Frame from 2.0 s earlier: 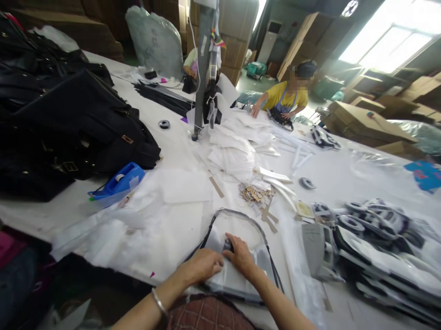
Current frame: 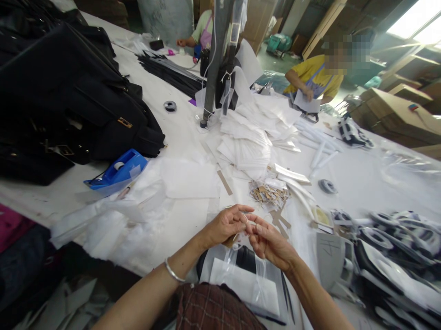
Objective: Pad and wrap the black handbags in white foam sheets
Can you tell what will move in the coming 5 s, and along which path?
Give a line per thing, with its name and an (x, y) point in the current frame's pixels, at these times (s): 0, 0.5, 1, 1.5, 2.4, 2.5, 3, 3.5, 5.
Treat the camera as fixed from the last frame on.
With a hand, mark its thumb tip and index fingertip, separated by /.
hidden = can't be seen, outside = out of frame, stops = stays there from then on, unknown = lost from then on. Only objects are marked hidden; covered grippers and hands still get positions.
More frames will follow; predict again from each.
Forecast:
brown hang tag with string: (232, 240) (249, 232) (247, 225) (245, 224) (231, 223) (231, 223) (231, 222) (221, 215) (207, 223)
left hand: (250, 227)/(254, 211) (240, 227)/(246, 214) (242, 229)/(247, 219) (216, 219)/(222, 218) (217, 217)/(216, 220) (216, 215)/(216, 219) (215, 211)/(212, 216) (212, 207)/(217, 211) (206, 228)/(206, 228)
right hand: (255, 227)/(246, 219) (248, 234)/(248, 240) (252, 224)/(249, 231) (242, 221)/(246, 228) (234, 229)/(230, 225) (232, 230)/(230, 227) (229, 214)/(227, 219) (218, 217)/(223, 224) (289, 239)/(291, 241)

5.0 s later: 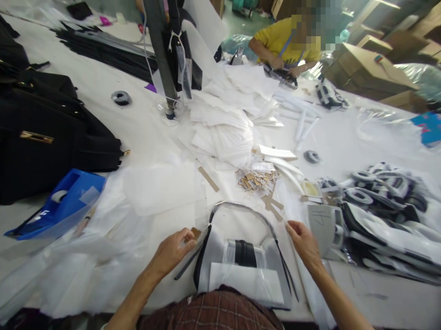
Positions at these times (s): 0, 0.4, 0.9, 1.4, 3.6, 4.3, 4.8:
black handbag wrapped in foam: (241, 264) (242, 262) (236, 241) (243, 249) (238, 225) (245, 205) (245, 205)
left hand: (195, 240)/(195, 239) (219, 210)/(222, 199) (218, 193)/(217, 189) (212, 225)/(217, 214) (227, 189)/(231, 188) (230, 187)/(228, 187) (231, 186)/(229, 186)
right hand: (284, 224)/(286, 224) (268, 235)/(269, 235) (266, 220)/(265, 218) (298, 186)/(303, 178) (276, 193)/(272, 187) (332, 173)/(340, 173) (328, 179)/(322, 175)

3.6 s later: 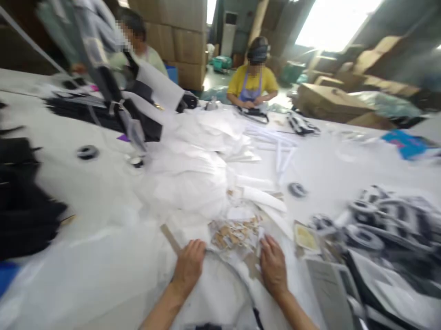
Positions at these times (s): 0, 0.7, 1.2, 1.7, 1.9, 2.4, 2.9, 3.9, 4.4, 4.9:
black handbag wrapped in foam: (217, 321) (231, 271) (231, 271) (233, 270) (233, 287) outside outside outside (241, 329) outside
coiled strap in plastic wrap: (297, 190) (297, 190) (297, 190) (297, 190) (303, 186) (206, 286) (194, 283) (199, 282) stops
coiled strap in plastic wrap: (320, 224) (320, 224) (325, 223) (326, 224) (327, 224) (328, 226) (328, 226) (328, 226) (328, 226) (303, 201)
left hand: (202, 253)/(208, 250) (205, 251)/(205, 248) (206, 249)/(205, 248) (208, 247)/(208, 247) (207, 246)/(208, 247) (200, 256)/(206, 248) (190, 260)/(201, 249) (199, 274)/(201, 262) (195, 267)/(199, 260) unknown
right hand: (266, 252)/(261, 242) (331, 212)/(341, 211) (330, 221)/(322, 215) (300, 198)/(298, 192) (299, 193)/(303, 191) (211, 306)/(214, 289) (202, 286)/(208, 278) (198, 270)/(201, 257) (297, 219)/(295, 211) (291, 208)/(294, 200)

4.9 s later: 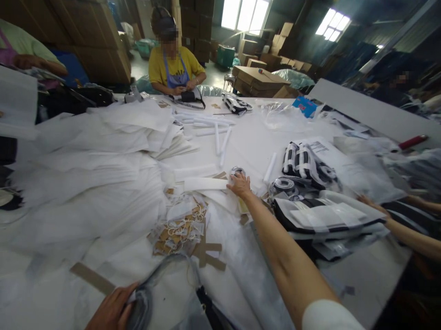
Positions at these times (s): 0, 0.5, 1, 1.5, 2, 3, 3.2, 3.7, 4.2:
coiled strap in plastic wrap: (139, 312) (141, 312) (144, 309) (145, 308) (138, 318) outside outside outside outside
coiled strap in plastic wrap: (238, 174) (227, 172) stops
brown cardboard strip: (203, 252) (203, 252) (201, 251) (157, 308) outside outside outside outside outside
right hand: (229, 185)/(231, 176) (220, 248)/(221, 249) (201, 251)/(206, 250) (152, 329)/(172, 321) outside (133, 287)/(141, 291) (130, 306)/(145, 299) (138, 298)/(146, 290) unknown

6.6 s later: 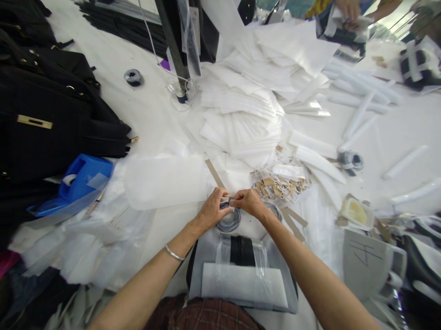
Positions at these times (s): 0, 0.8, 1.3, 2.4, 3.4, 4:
black handbag wrapped in foam: (243, 264) (243, 264) (242, 265) (241, 269) (237, 278) (242, 279)
coiled strap in plastic wrap: (229, 218) (229, 220) (229, 218) (229, 227) (234, 237) (226, 238)
brown cardboard strip: (226, 202) (233, 205) (233, 205) (229, 209) (235, 232) (234, 236)
left hand: (230, 208)/(231, 198) (228, 209)/(235, 205) (228, 209)/(231, 204) (230, 203)/(231, 210) (235, 233)/(233, 230) (235, 235)/(229, 231)
right hand: (231, 203)/(235, 204) (231, 198)/(233, 201) (234, 199)/(234, 201) (236, 218)/(230, 217) (237, 236)/(243, 234) (271, 256)/(273, 253)

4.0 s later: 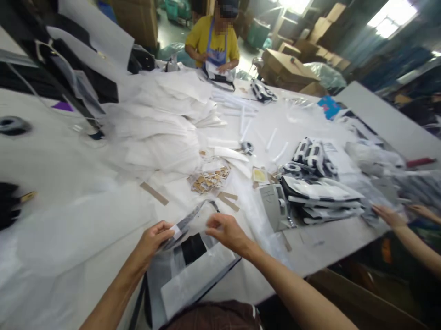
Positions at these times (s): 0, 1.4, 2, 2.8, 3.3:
black handbag wrapped in foam: (192, 261) (201, 272) (190, 273) (193, 268) (195, 262)
coiled strap in plastic wrap: (170, 238) (175, 248) (167, 251) (174, 244) (170, 227)
brown cardboard strip: (176, 232) (173, 243) (165, 242) (176, 239) (168, 215)
left hand: (178, 231)/(176, 233) (174, 245)/(174, 241) (172, 240)/(175, 237) (175, 240)/(168, 221) (131, 230)/(133, 226)
right hand: (210, 230)/(211, 228) (290, 247)/(290, 247) (173, 235)/(173, 237) (181, 247)/(171, 240) (185, 205)/(183, 190)

